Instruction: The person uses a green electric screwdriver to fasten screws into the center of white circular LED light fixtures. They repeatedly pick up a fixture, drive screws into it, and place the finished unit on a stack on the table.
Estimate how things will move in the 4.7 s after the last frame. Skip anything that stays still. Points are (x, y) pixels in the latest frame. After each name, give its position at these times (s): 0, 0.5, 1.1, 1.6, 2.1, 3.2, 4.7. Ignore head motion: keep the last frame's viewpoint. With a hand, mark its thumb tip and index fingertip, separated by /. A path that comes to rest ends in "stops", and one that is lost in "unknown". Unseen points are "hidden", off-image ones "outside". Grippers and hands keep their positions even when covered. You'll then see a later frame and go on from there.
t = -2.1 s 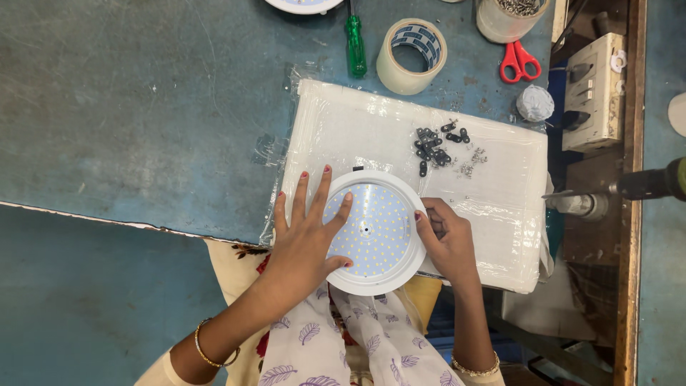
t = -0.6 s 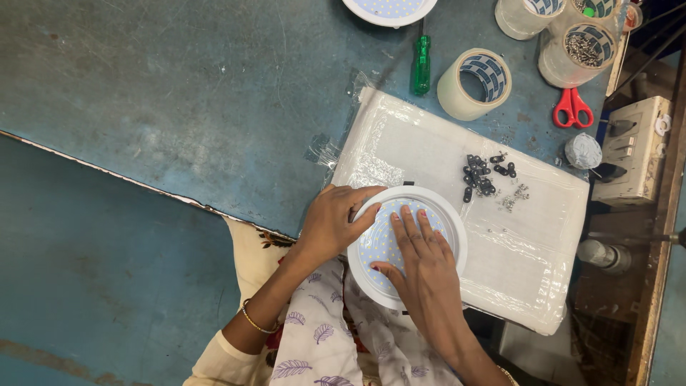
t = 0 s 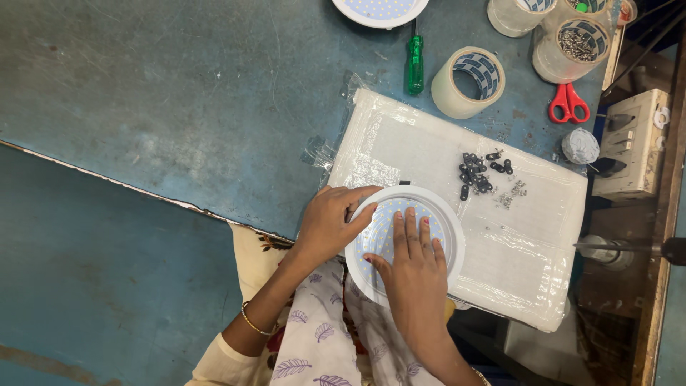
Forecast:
green electric screwdriver: (673, 251) (673, 251) (673, 251) (673, 251) (673, 251) (673, 251) outside
left hand: (374, 207)/(380, 189) (374, 207)/(380, 189) (375, 206)/(381, 188) (375, 207)/(382, 188) (375, 205)/(382, 186) (391, 194)/(399, 175) (410, 233)/(406, 209)
right hand: (366, 256)/(401, 214) (365, 248)/(407, 215) (366, 242)/(412, 216) (383, 254)/(415, 222) (379, 266)/(392, 210) (393, 258)/(401, 224) outside

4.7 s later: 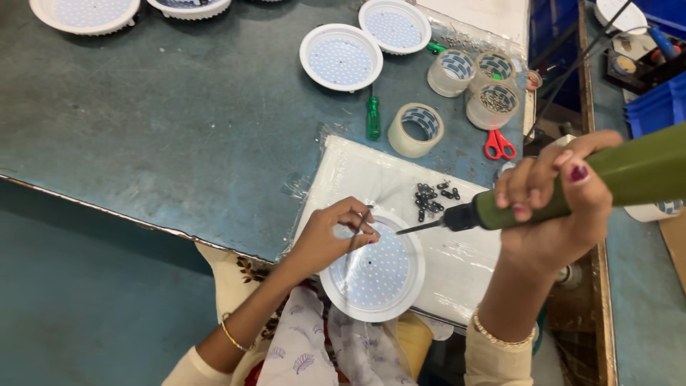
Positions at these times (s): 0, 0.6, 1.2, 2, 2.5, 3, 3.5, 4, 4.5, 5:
green electric screwdriver: (590, 182) (552, 185) (492, 187) (476, 180) (486, 179) (619, 227) (581, 207) (505, 174) (545, 192) (560, 196)
left hand: (376, 241)/(371, 222) (355, 246)/(359, 210) (330, 232)/(323, 203) (343, 225)/(336, 215) (342, 224)/(332, 213) (358, 229)/(344, 206) (384, 337)/(377, 261) (378, 336)/(374, 259) (391, 320)/(374, 258) (379, 294)/(374, 245)
right hand: (576, 170)/(563, 170) (524, 175)/(510, 182) (419, 187)/(428, 186) (395, 182)/(409, 182) (411, 184)/(420, 180) (591, 215)/(579, 220) (529, 199)/(526, 198) (427, 182)/(434, 175) (489, 180)/(493, 186) (508, 181)/(507, 188)

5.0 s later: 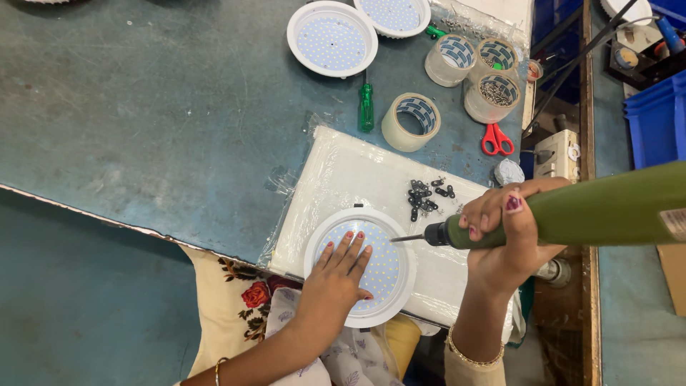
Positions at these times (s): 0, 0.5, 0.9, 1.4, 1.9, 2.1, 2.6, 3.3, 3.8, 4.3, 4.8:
green electric screwdriver: (573, 213) (571, 213) (556, 208) (550, 206) (534, 201) (546, 191) outside outside outside (657, 258) (662, 264)
left hand: (371, 299)/(367, 248) (372, 299)/(365, 249) (371, 300)/(368, 252) (370, 301)/(370, 253) (369, 301)/(369, 252) (370, 300)/(372, 250) (438, 219)/(441, 218) (445, 216)/(441, 210) (446, 209)/(445, 199) (421, 266)/(434, 249) (403, 278)/(415, 258)
right hand: (517, 194)/(515, 201) (509, 194)/(509, 202) (494, 193)/(495, 200) (482, 194)/(488, 198) (455, 190)/(468, 191) (472, 185)/(479, 186) outside/(674, 234) outside/(648, 248) outside/(636, 254) outside/(644, 253) outside/(611, 266)

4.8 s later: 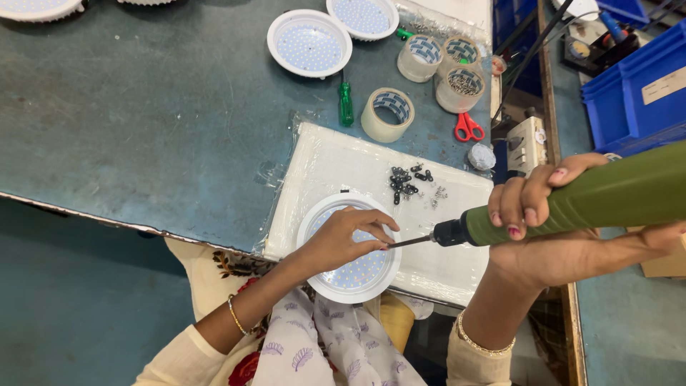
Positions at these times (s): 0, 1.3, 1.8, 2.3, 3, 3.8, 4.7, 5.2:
green electric screwdriver: (590, 199) (539, 257) (531, 264) (529, 256) (507, 233) (510, 233) (506, 231) (513, 247)
left hand: (384, 249)/(395, 230) (349, 274)/(366, 223) (350, 275)/(366, 223) (351, 275)/(367, 223) (355, 273)/(367, 222) (353, 274)/(366, 223) (350, 272)/(367, 225) (357, 271)/(366, 221)
right hand: outside/(551, 206) (600, 313)/(491, 251) (593, 327)/(478, 256) (594, 311)/(482, 249) (539, 288)/(459, 228) (543, 291)/(461, 230) (552, 291)/(453, 228) (574, 301)/(466, 235)

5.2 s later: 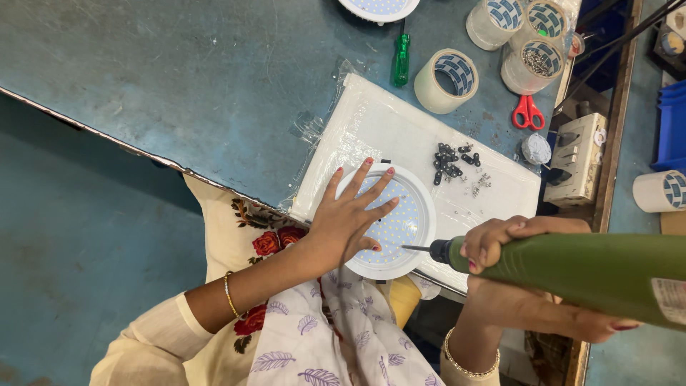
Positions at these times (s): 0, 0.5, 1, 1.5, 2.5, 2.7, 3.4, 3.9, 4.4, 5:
green electric screwdriver: (579, 270) (578, 258) (566, 230) (564, 227) (586, 276) (579, 269) (570, 239) (611, 230) (612, 238) (565, 256)
left hand: (376, 252)/(397, 201) (378, 250)/(398, 201) (376, 250)/(398, 202) (374, 248)/(397, 202) (372, 250)/(396, 206) (370, 250)/(396, 206) (376, 249)/(396, 203) (377, 248)/(394, 204) (352, 208)/(359, 168) (362, 234)/(391, 194)
right hand: (644, 346)/(521, 244) (620, 327)/(525, 228) (595, 304)/(502, 205) (594, 298)/(498, 205) (638, 357)/(526, 254) (636, 346)/(519, 243) (597, 316)/(508, 211) (676, 306)/(542, 222) outside/(563, 234) (623, 337)/(507, 247)

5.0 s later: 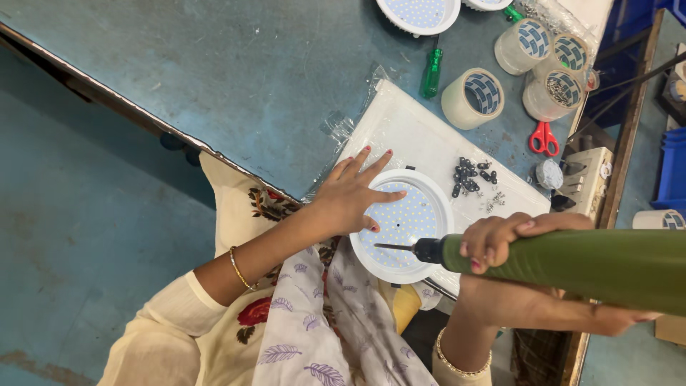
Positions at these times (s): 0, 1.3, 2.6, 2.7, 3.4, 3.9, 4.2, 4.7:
green electric screwdriver: (579, 264) (555, 272) (548, 265) (549, 257) (542, 265) (533, 261) (566, 251) outside
left hand: (373, 235)/(404, 198) (373, 234)/(404, 197) (374, 233)/(407, 194) (375, 233)/(407, 195) (370, 240)/(410, 191) (373, 239)/(411, 190) (374, 241)/(411, 190) (465, 185)/(464, 183)
right hand: (634, 339)/(521, 254) (602, 356)/(505, 252) (568, 335)/(479, 232) (566, 328)/(477, 225) (557, 337)/(473, 231) (544, 333)/(467, 226) (638, 332)/(517, 236) outside

